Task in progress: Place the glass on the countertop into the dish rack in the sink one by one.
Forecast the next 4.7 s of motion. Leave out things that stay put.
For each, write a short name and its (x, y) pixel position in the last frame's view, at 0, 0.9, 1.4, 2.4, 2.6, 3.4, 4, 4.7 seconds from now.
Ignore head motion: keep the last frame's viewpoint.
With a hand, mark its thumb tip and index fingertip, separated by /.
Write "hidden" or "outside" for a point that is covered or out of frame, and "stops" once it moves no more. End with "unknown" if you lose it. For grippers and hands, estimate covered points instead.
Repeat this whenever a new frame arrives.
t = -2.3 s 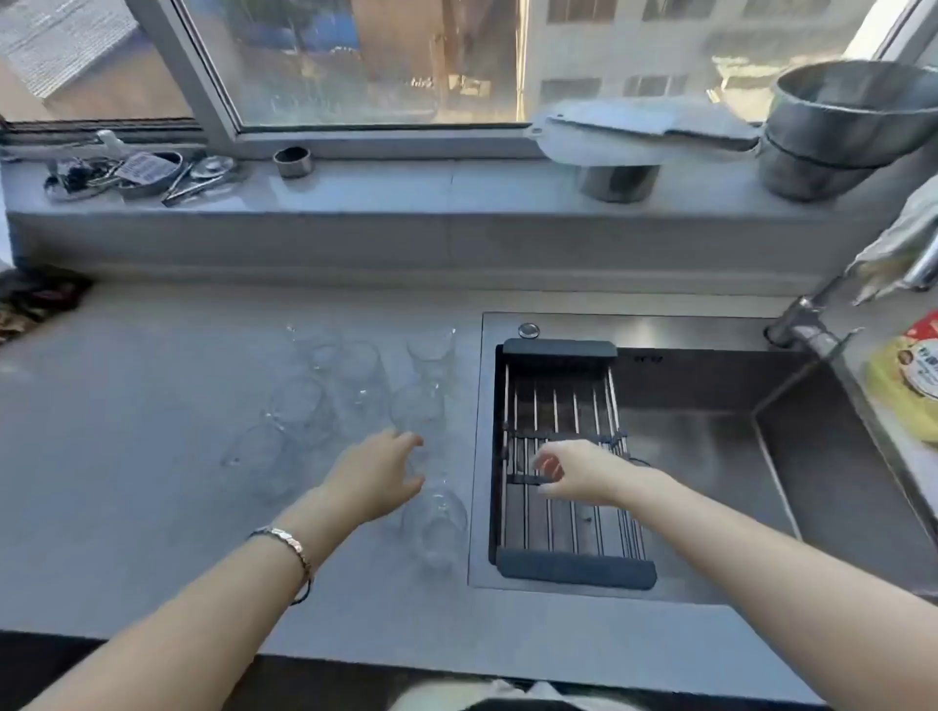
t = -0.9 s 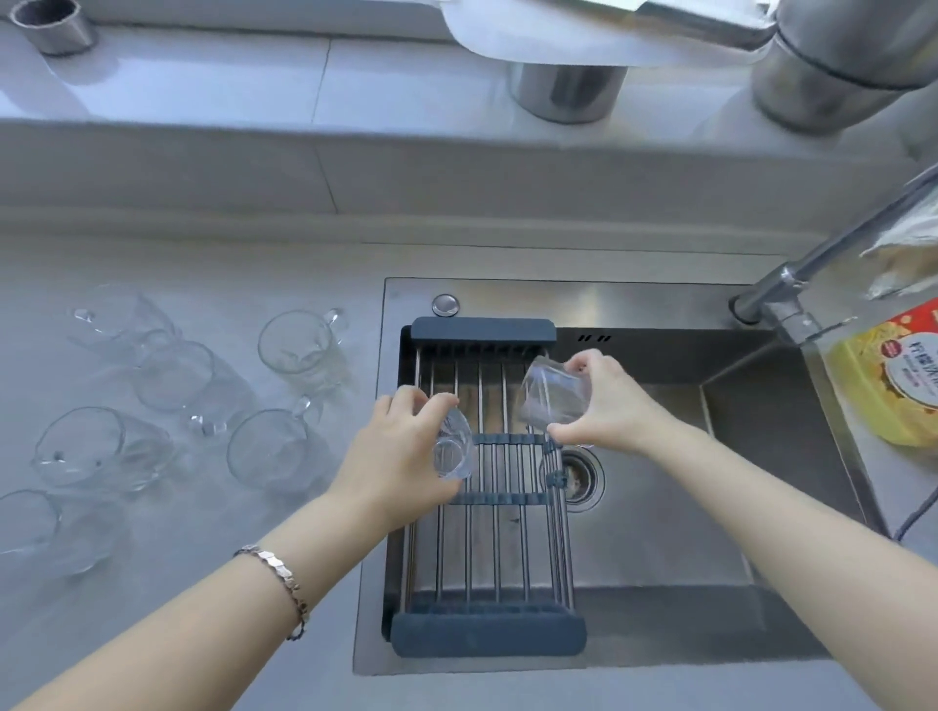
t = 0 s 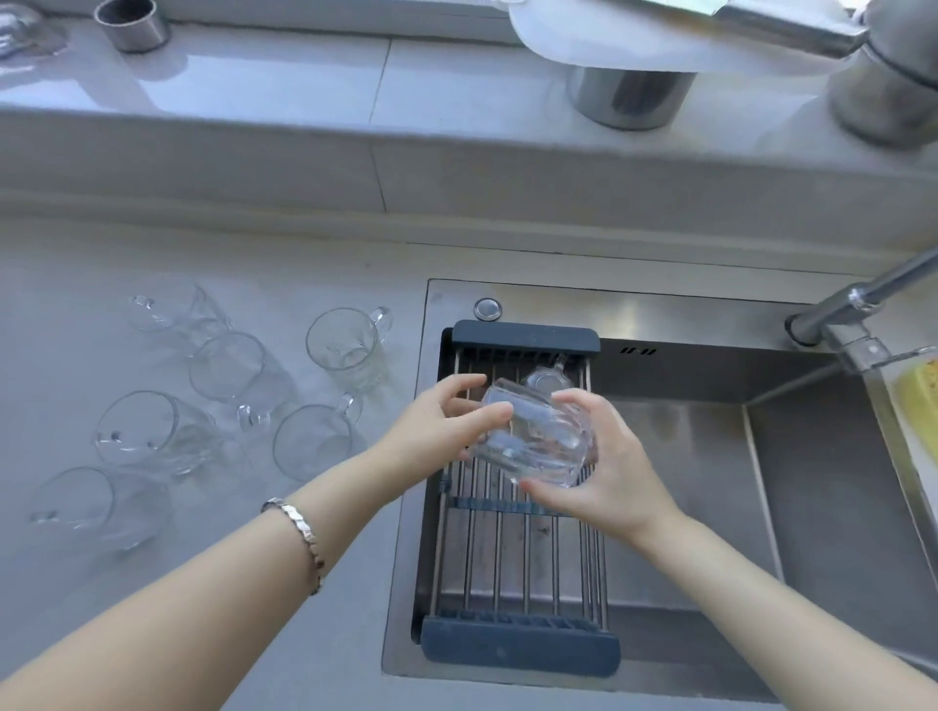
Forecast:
clear glass mug: (533, 434) (485, 394) stops
clear glass mug: (319, 443) (332, 436) (320, 440) (404, 503) (384, 502) (555, 512) (550, 435) (543, 452)
clear glass mug: (347, 346) (347, 346) (369, 352) (543, 491) (494, 464) (491, 457) (488, 451) (480, 462)
left hand: (509, 407)/(491, 375) (364, 454)/(335, 382) (348, 458)/(313, 391) (433, 538)/(404, 454) (411, 530)/(383, 446) (510, 460)/(518, 480) (475, 474)/(497, 431) (438, 466)/(455, 413)
right hand: (520, 484)/(540, 401) (375, 388)/(403, 299) (343, 385)/(376, 318) (534, 496)/(570, 453) (471, 470)/(511, 436) (563, 558)/(566, 470) (531, 446)/(579, 416) (525, 454)/(564, 422)

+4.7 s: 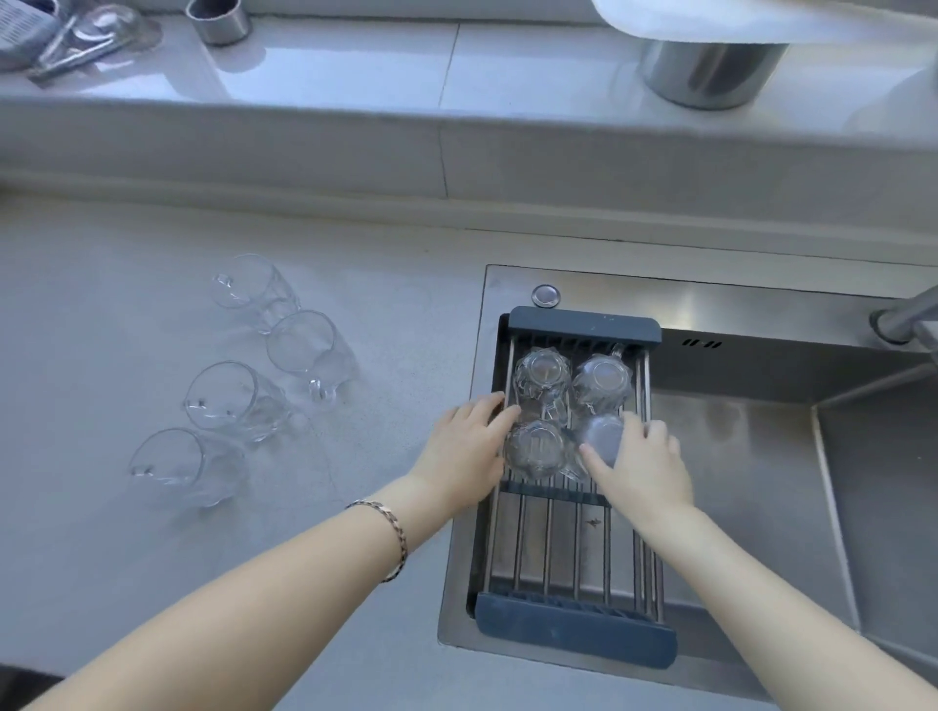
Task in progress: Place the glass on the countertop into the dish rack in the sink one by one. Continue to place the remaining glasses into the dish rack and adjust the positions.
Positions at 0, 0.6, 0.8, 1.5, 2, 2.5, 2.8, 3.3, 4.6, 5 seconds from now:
clear glass mug: (311, 350) (309, 348) (319, 351) (629, 575) (689, 593) (541, 516) (549, 526) stops
clear glass mug: (234, 402) (228, 392) (247, 393) (479, 502) (496, 526) (437, 517) (484, 517) (674, 554) hidden hidden
left hand: (497, 447)/(515, 397) (269, 401)/(235, 343) (258, 419)/(248, 362) (491, 531)/(482, 445) (509, 564)/(499, 472) (451, 546)/(437, 455) (512, 560)/(481, 462) (593, 536)/(581, 473) (258, 447)/(225, 398) (216, 475)/(206, 425)
right hand: (584, 441)/(624, 411) (290, 386)/(336, 314) (297, 382)/(341, 324) (645, 590)/(640, 522) (693, 592)/(665, 535) (515, 536)/(557, 488) (541, 608)/(562, 506) (652, 600)/(669, 510) (372, 425)/(377, 391) (230, 331)/(289, 275)

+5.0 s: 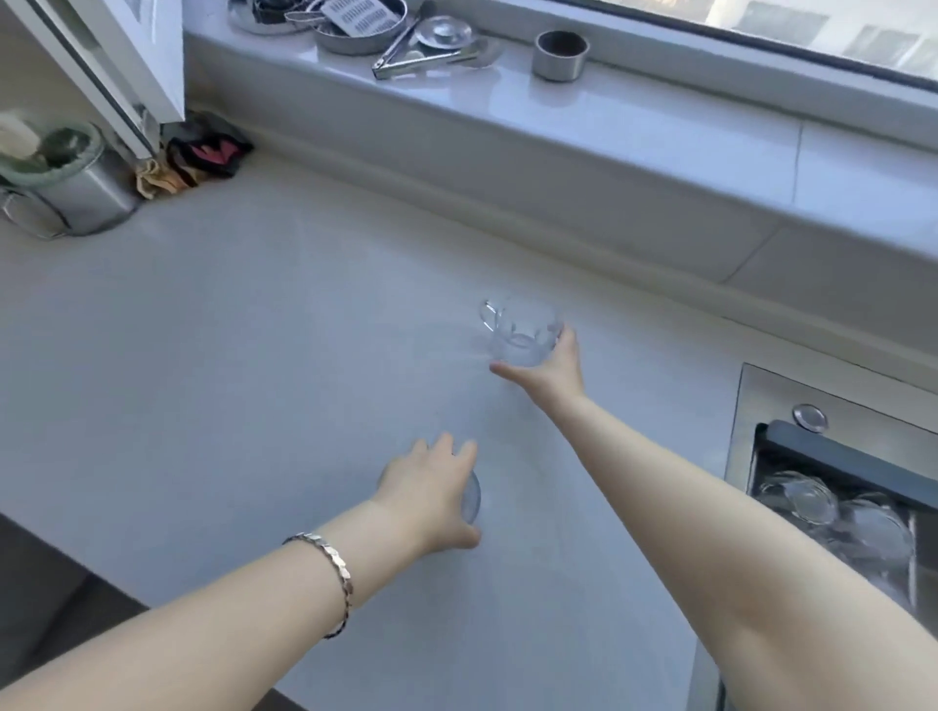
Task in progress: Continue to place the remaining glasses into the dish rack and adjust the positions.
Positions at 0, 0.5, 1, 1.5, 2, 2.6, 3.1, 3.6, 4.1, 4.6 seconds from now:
clear glass mug: (790, 587) (790, 587) (790, 587) (790, 587) (790, 587) (790, 587) (790, 587) (812, 567) (810, 562) (804, 561)
clear glass mug: (836, 701) (836, 701) (836, 701) (836, 701) (836, 701) (836, 701) (836, 701) (836, 701) (836, 701) (825, 683)
clear glass mug: (523, 333) (661, 526) outside outside outside outside outside outside outside outside
clear glass mug: (456, 495) (472, 494) (762, 692) outside (749, 696) (718, 658) (636, 581) stops
left hand: (476, 522)/(463, 460) (482, 532)/(492, 450) outside/(784, 627) outside/(794, 671) outside/(805, 653) outside/(782, 632) (803, 669)/(845, 601) (787, 577)/(803, 537) (781, 576)/(838, 539) (777, 667)/(800, 611)
right hand: (491, 363)/(549, 320) (632, 531)/(655, 485) outside outside outside/(826, 703) outside outside outside outside outside

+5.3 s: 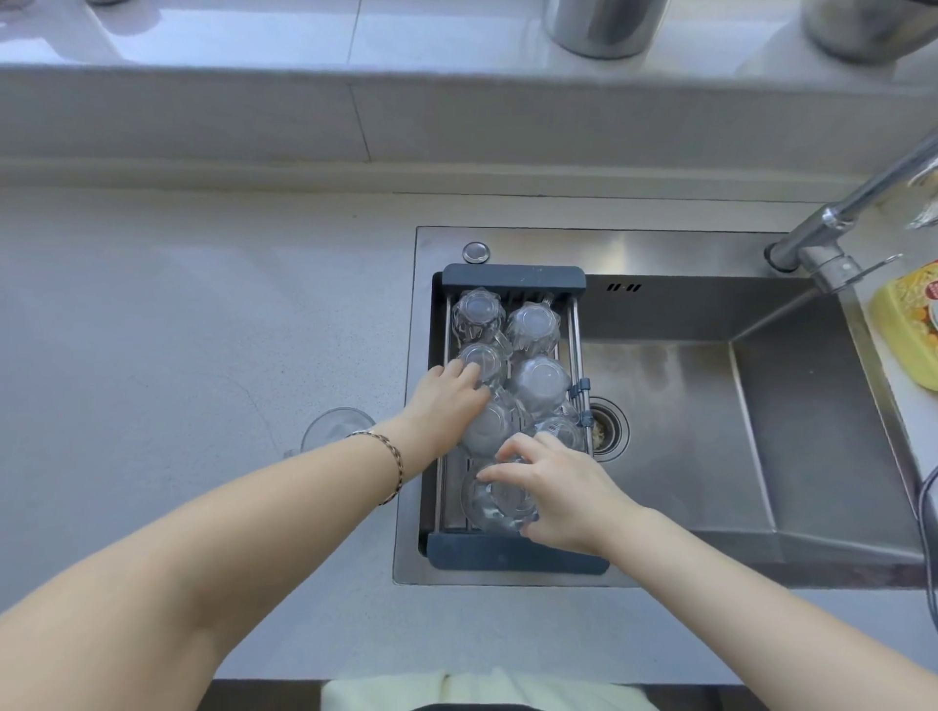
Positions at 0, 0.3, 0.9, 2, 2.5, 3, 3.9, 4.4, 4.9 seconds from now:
clear glass mug: (501, 498) (481, 493) hidden (493, 499) (507, 501) (494, 500) (499, 501) (477, 489) (477, 489)
clear glass mug: (337, 437) (387, 454) (530, 501) (569, 491) (582, 501) (559, 507) (558, 496) stops
left hand: (442, 425)/(472, 396) (407, 431)/(394, 382) (530, 451)/(539, 472) (485, 513)/(513, 475) (520, 465)/(532, 463) (482, 461)/(510, 438) (494, 509)/(506, 483) (482, 403)/(482, 409) (467, 324)/(512, 294)
right hand: (522, 510)/(474, 470) (496, 509)/(457, 464) (534, 557)/(540, 469) (557, 517)/(559, 449) (562, 526)/(574, 457) (552, 544)/(560, 472) (549, 528)/(565, 464) (544, 455)/(555, 427) (514, 347)/(517, 299)

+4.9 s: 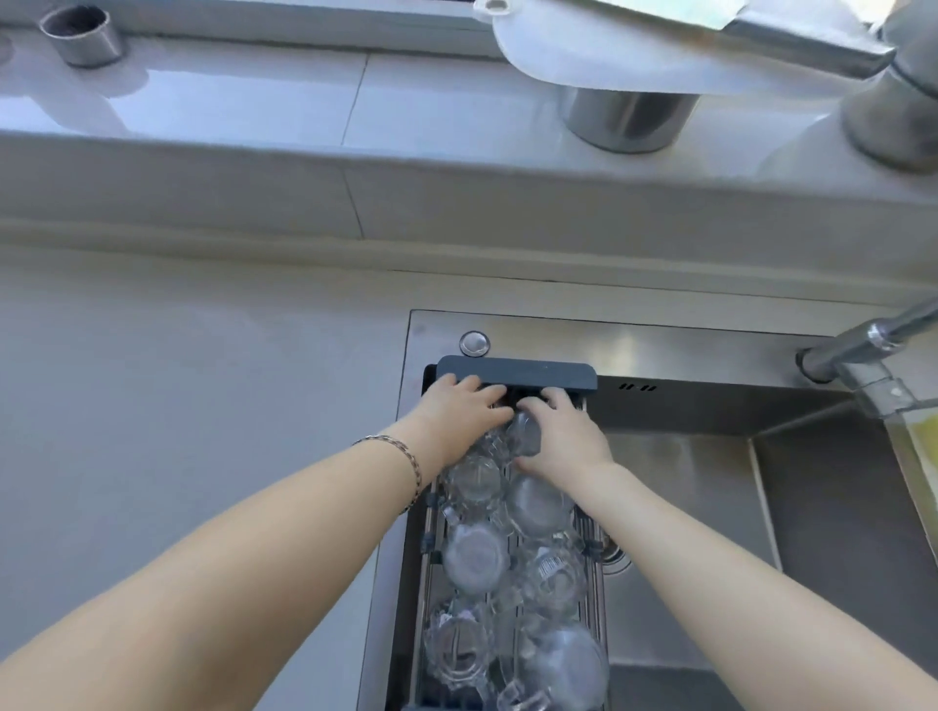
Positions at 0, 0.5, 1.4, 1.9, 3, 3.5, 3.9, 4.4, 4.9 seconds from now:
clear glass mug: (526, 431) (565, 429) (539, 422) stops
clear glass mug: (550, 578) (550, 578) (550, 578) (550, 578) (550, 578) (550, 578) (550, 578) (552, 566) (581, 563)
left hand: (460, 430)/(513, 396) (467, 419)/(482, 396) (492, 436)/(474, 383) (484, 435)/(485, 382) (497, 487)/(469, 443) (488, 501)/(481, 437) (486, 500)/(479, 435) (489, 595)/(495, 517) (481, 597)/(485, 528)
right hand: (512, 458)/(518, 398) (552, 450)/(567, 395) (517, 444)/(562, 397) (540, 464)/(577, 424) (592, 525)/(522, 486) (567, 515)/(538, 452) (529, 514)/(561, 451) (535, 597)/(552, 519) (569, 599)/(594, 516)

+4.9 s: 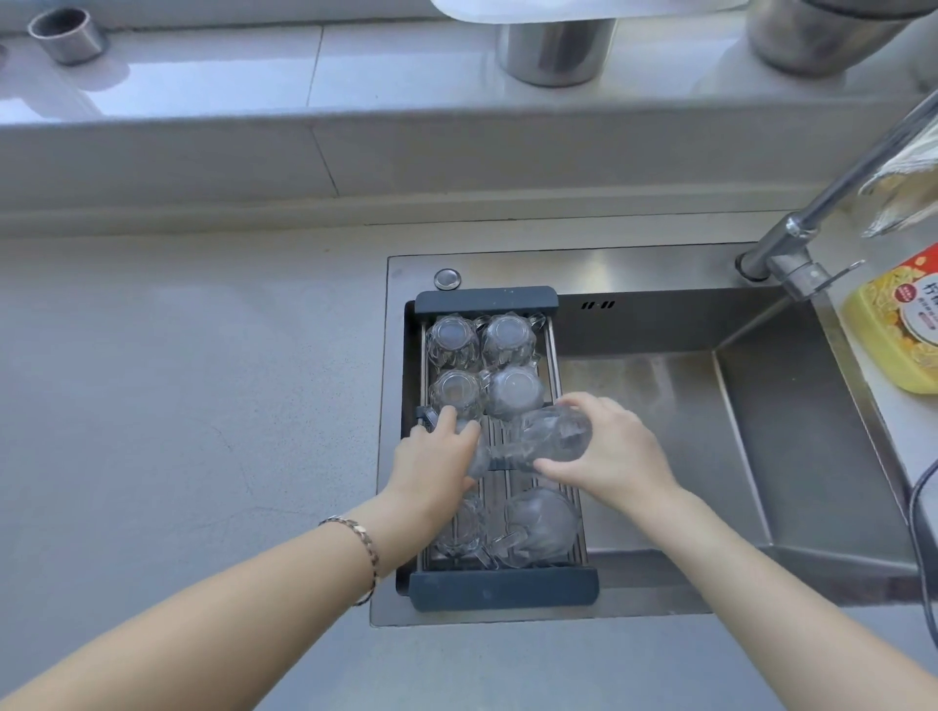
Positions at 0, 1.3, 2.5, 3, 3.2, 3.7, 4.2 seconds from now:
clear glass mug: (547, 435) (523, 450) stops
clear glass mug: (459, 528) (459, 528) (464, 530) (466, 517) (473, 514) (465, 514) (455, 517)
clear glass mug: (538, 526) (538, 526) (526, 525) (590, 491) (605, 509) (546, 517) (521, 520)
left hand: (467, 476)/(466, 423) (445, 468)/(481, 433) (439, 537)/(486, 503) (464, 540)/(466, 495) (474, 540)/(454, 496) (487, 538)/(450, 491) (471, 544)/(442, 500)
right hand: (536, 458)/(554, 395) (532, 433)/(553, 449) (527, 554)/(516, 484) (571, 518)/(598, 461) (578, 520)/(614, 497) (529, 498)/(571, 491) (508, 549)/(537, 505)

